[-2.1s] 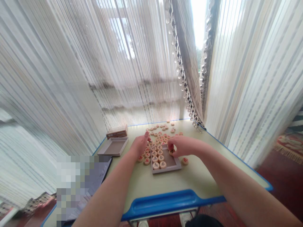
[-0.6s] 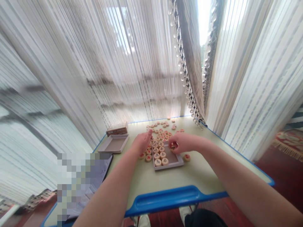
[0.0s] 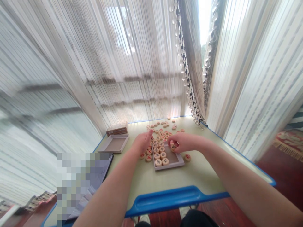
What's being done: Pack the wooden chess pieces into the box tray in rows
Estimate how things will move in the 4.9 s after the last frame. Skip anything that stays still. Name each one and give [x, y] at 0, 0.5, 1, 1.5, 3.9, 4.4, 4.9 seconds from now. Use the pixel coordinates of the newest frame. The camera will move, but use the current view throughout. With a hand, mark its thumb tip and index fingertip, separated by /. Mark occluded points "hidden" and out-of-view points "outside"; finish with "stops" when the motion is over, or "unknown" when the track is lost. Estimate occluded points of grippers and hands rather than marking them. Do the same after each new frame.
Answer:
round wooden chess piece: hidden hidden hidden hidden [174, 131] [172, 142] [174, 150]
right hand: [177, 151]/[169, 147] [175, 150]/[172, 148] [172, 139]/[170, 136] [179, 131]/[177, 129] [171, 133]/[169, 132] [170, 148]/[168, 145] [176, 158]/[175, 155]

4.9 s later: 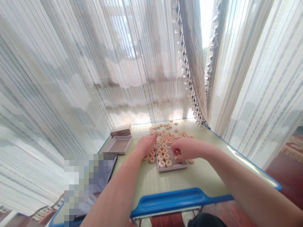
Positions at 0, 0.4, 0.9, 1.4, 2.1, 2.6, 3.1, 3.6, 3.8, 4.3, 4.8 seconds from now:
right hand: [180, 160]/[178, 157] [181, 162]/[178, 160] [183, 160]/[176, 159] [182, 160]/[179, 161] [182, 159]/[175, 160] [181, 160]/[175, 158] [183, 160]/[177, 158] [180, 157]/[174, 152] [181, 158]/[176, 157] [183, 157]/[177, 160] [180, 152]/[175, 151]

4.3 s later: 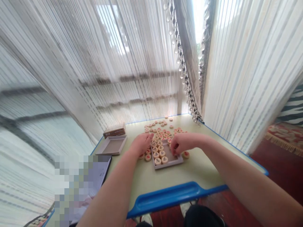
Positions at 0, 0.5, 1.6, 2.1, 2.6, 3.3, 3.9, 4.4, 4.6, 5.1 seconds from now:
right hand: [179, 153]/[173, 156] [175, 149]/[171, 148] [175, 147]/[171, 145] [174, 148]/[172, 145] [171, 141]/[170, 141] [174, 145]/[171, 144] [174, 149]/[170, 145] [173, 142]/[170, 141] [172, 142]/[170, 142] [170, 135]/[169, 136]

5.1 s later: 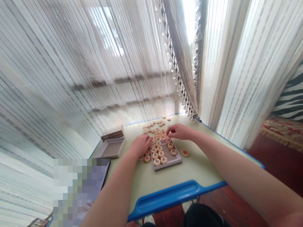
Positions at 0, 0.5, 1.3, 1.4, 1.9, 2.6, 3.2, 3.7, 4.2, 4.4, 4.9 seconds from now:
left hand: [152, 137]/[151, 141] [151, 138]/[150, 140] [151, 138]/[151, 140] [151, 138]/[150, 140] [150, 138]/[151, 137] [146, 136]/[149, 133] [151, 137]/[150, 138] [151, 138]/[149, 140] [150, 139]/[149, 140] [147, 136]/[149, 137] [144, 134]/[146, 136]
right hand: [169, 136]/[167, 136] [171, 129]/[172, 126] stops

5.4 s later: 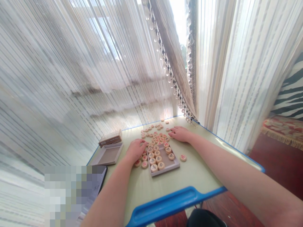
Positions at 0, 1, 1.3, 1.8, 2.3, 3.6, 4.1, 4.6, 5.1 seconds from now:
left hand: [147, 142]/[147, 143] [147, 138]/[153, 139] [149, 139]/[153, 142] [152, 141]/[155, 145] [151, 139]/[155, 145] [152, 140]/[156, 143] [152, 140]/[155, 144] stops
right hand: [169, 134]/[170, 130] [169, 133]/[170, 130] [169, 133]/[170, 130] [169, 134]/[171, 130] [169, 134]/[171, 130] [169, 133]/[170, 130] [169, 132]/[170, 131] [164, 133]/[163, 132] [157, 142]/[154, 146]

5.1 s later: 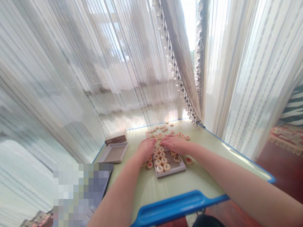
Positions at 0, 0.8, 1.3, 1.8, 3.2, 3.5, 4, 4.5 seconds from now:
left hand: [156, 139]/[158, 143] [158, 141]/[158, 149] [158, 142]/[157, 150] [158, 143]/[158, 150] [157, 142]/[155, 150] [157, 142]/[155, 150] [154, 139]/[152, 145] [154, 142]/[149, 151]
right hand: [163, 143]/[159, 147] [166, 143]/[166, 144] [168, 142]/[168, 143] [169, 142]/[170, 142] [171, 141]/[170, 138] [172, 140]/[172, 138] [172, 142]/[174, 141] [173, 144]/[178, 149]

